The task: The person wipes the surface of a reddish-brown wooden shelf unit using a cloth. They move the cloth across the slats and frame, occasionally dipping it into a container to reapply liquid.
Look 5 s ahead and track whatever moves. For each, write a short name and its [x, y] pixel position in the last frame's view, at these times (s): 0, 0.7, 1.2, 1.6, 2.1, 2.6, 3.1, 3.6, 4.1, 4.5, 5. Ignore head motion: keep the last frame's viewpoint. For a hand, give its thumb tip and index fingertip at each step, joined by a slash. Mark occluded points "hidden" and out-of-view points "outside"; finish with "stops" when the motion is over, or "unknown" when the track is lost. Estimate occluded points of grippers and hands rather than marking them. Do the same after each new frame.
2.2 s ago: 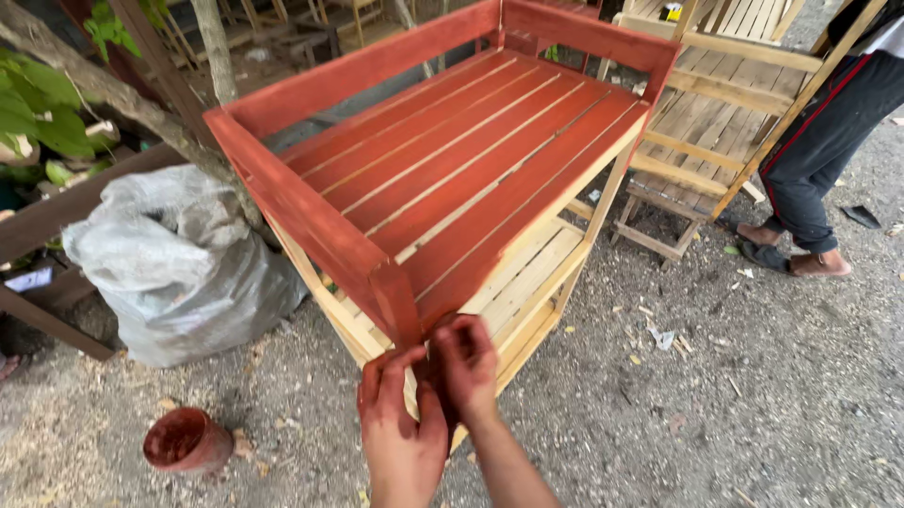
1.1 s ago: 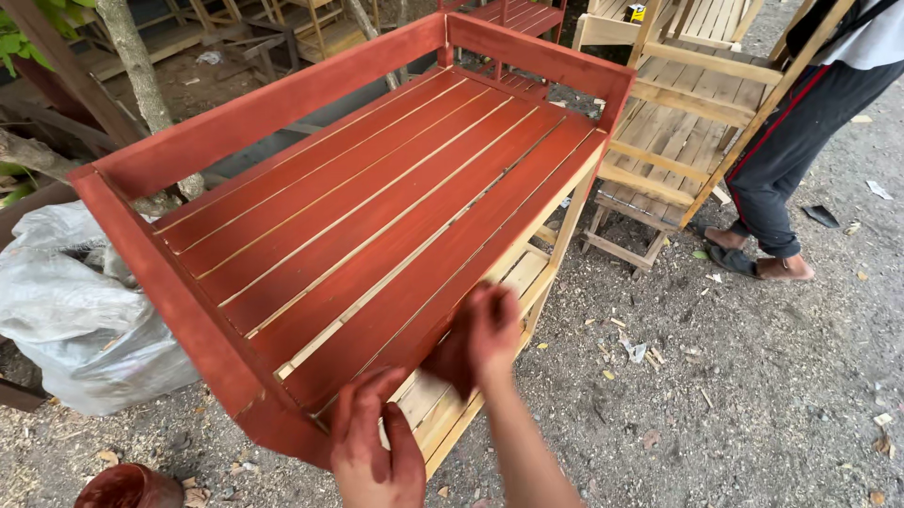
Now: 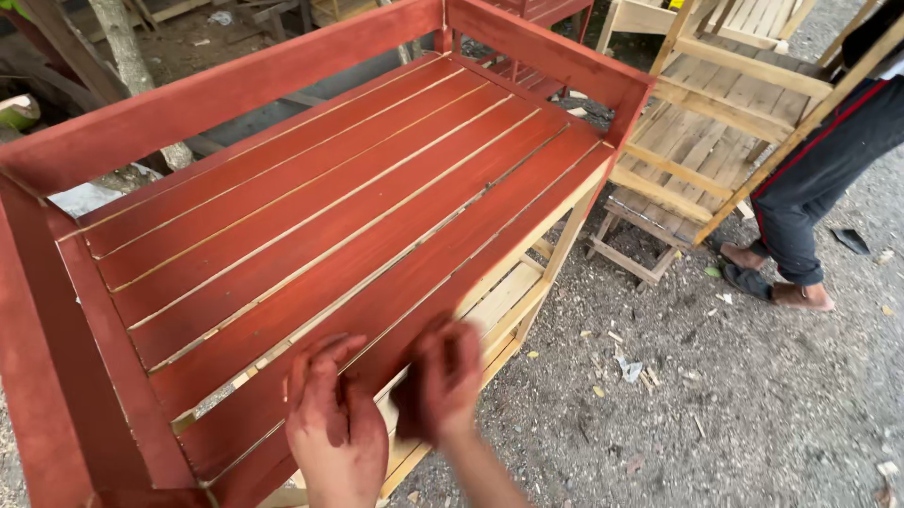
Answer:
red-stained cloth: [414, 395] [465, 350] [453, 371] [507, 287] [527, 263] [517, 302] [525, 278] [577, 214] [589, 212] [591, 233] [596, 201]
left hand: [345, 383]/[357, 343] [426, 323]/[426, 283] [436, 302]/[441, 262] [441, 286]/[450, 248] [446, 297]/[462, 263] [503, 243]/[509, 206] [503, 222]/[505, 190] [502, 216]/[495, 191] [505, 218]/[498, 193] [553, 208]/[550, 180] [571, 199]/[569, 166]
right hand: [426, 338]/[425, 346] [477, 292]/[480, 292] [461, 321]/[463, 318] [532, 251]/[524, 253] [547, 222]/[551, 219] [515, 266]/[515, 266] [532, 249]/[533, 243] [593, 179]/[594, 181] [607, 163]/[608, 170] [601, 168]/[604, 172] [606, 160]/[609, 165]

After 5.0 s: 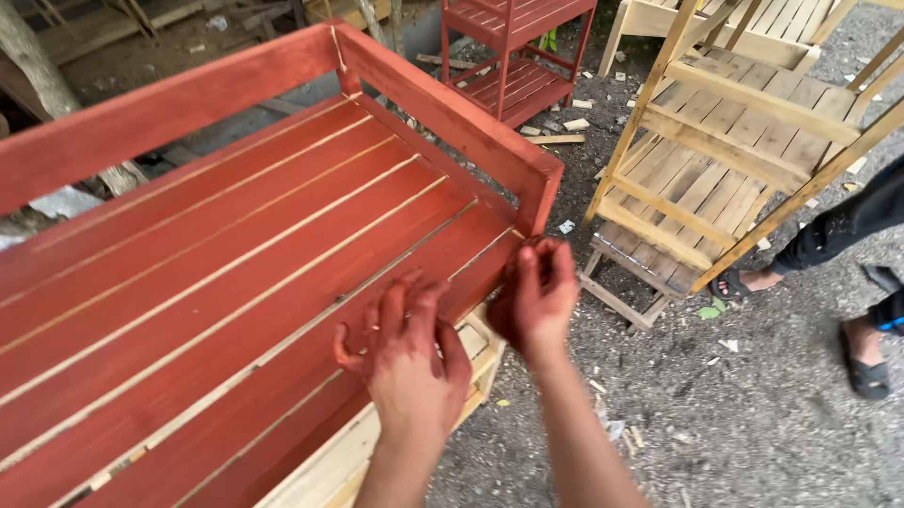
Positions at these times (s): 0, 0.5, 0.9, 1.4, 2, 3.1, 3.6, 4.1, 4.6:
red-stained cloth: [508, 303] [501, 314] [504, 321] [519, 324] [517, 348] [483, 368] [473, 373] [442, 403] [471, 360]
left hand: [441, 329]/[439, 285] [446, 351]/[440, 309] [455, 371]/[445, 330] [468, 373]/[452, 332] [464, 364]/[450, 322] [412, 383]/[401, 337] [413, 367]/[403, 325] [386, 380]/[376, 337] [352, 427]/[345, 380]
right hand: [524, 250]/[527, 257] [515, 269]/[517, 272] [511, 269]/[514, 272] [513, 264]/[516, 264] [511, 278]/[514, 281] [492, 299]/[492, 302] [473, 309]/[480, 312] [434, 347]/[436, 345] [503, 271]/[510, 274]

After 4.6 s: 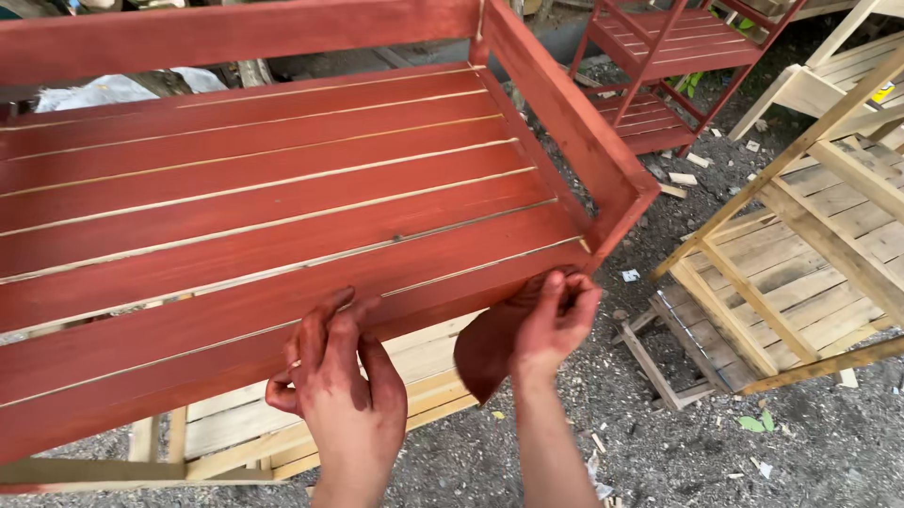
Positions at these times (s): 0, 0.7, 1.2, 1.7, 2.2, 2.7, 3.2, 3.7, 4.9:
red-stained cloth: [492, 346] [231, 402] [385, 379] [339, 394] [378, 368] [528, 315] [202, 419] [39, 479] [532, 314]
left hand: [367, 347]/[378, 303] [141, 401]/[142, 349] [196, 403]/[203, 358] [244, 372]/[245, 326] [184, 394]/[187, 346] [142, 420]/[141, 372] [19, 472]/[0, 418] outside [394, 311]/[399, 274]
right hand: [557, 276]/[562, 281] [214, 373]/[234, 376] [450, 314]/[452, 317] [387, 346]/[387, 344] [430, 312]/[436, 314] [597, 249]/[602, 261] [213, 372]/[236, 374] outside [578, 264]/[589, 265]

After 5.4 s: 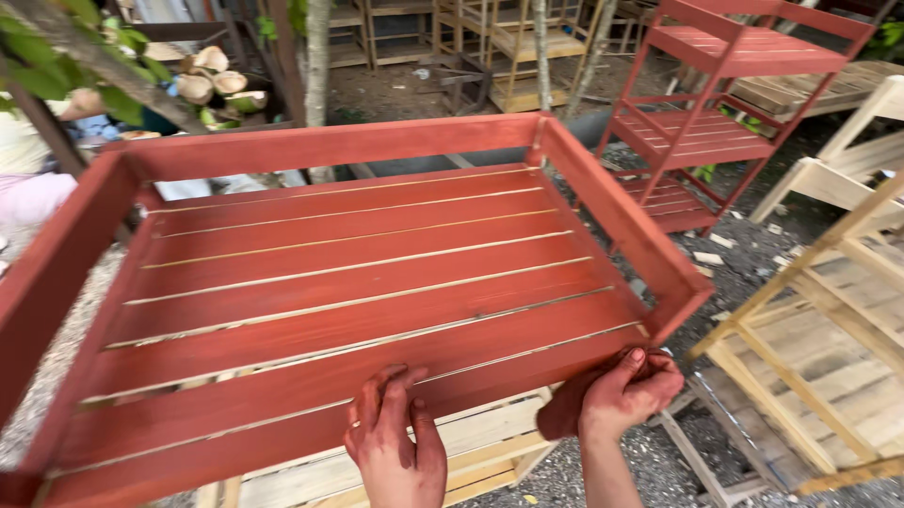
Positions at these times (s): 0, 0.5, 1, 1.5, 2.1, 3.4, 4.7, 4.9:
red-stained cloth: [569, 404] [350, 472] outside outside outside outside [704, 234] [670, 221]
left hand: [415, 407]/[419, 372] [267, 457]/[266, 415] outside outside outside [632, 475]/[609, 483] [672, 225]/[682, 232] [661, 229]/[648, 219]
right hand: [638, 351]/[649, 359] [389, 419]/[415, 421] [92, 502]/[141, 485] outside/[78, 505] outside/[151, 490] [687, 437]/[700, 399] [711, 239]/[734, 217] [711, 227]/[708, 213]

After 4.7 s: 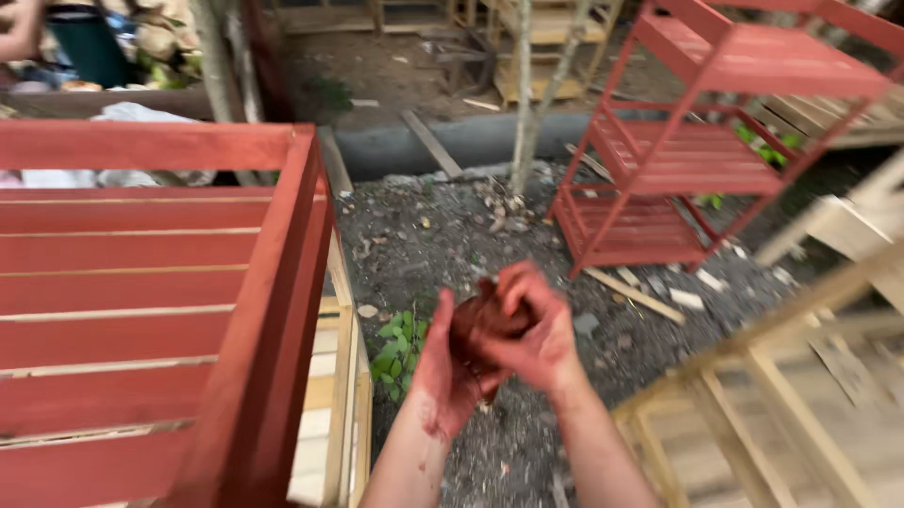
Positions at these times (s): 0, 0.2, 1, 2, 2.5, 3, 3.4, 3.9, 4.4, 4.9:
red-stained cloth: [484, 327] [461, 296] [414, 203] [325, 182] [288, 188] [303, 167] [339, 210] [319, 196] [318, 214] [336, 260]
left hand: [444, 306]/[489, 310] [455, 304]/[464, 281] [400, 199]/[391, 185] [279, 196]/[286, 189] [253, 218]/[240, 218] [355, 228]/[343, 248] [385, 260]/[372, 279] [368, 246]/[357, 265] [358, 237]/[349, 255] [366, 248]/[356, 266]
right hand: [478, 340]/[510, 315] [490, 321]/[499, 297] [419, 162]/[405, 163] [316, 147]/[295, 164] [283, 158]/[245, 171] [296, 161]/[263, 160] [348, 226]/[323, 206] [314, 206]/[292, 198] [318, 225]/[294, 211] [329, 268]/[307, 267]

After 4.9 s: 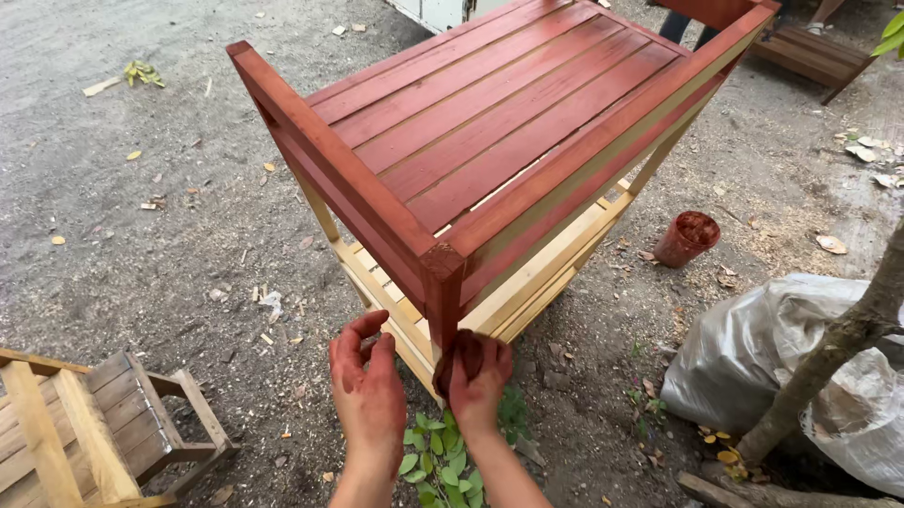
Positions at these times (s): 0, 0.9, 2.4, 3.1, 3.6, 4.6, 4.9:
red-stained cloth: [463, 360] [499, 292] [489, 291] [497, 260] [560, 218] [550, 218] [521, 247]
left hand: [386, 334]/[385, 316] [410, 293]/[400, 277] [441, 279]/[400, 262] [428, 263]/[413, 243] [456, 276]/[459, 258] [444, 324]/[439, 304] [476, 287]/[470, 267]
right hand: [456, 342]/[473, 323] [477, 300]/[519, 280] [478, 286]/[497, 263] [487, 254]/[498, 239] [586, 186]/[551, 205] [543, 199]/[543, 194] [503, 236]/[516, 219]

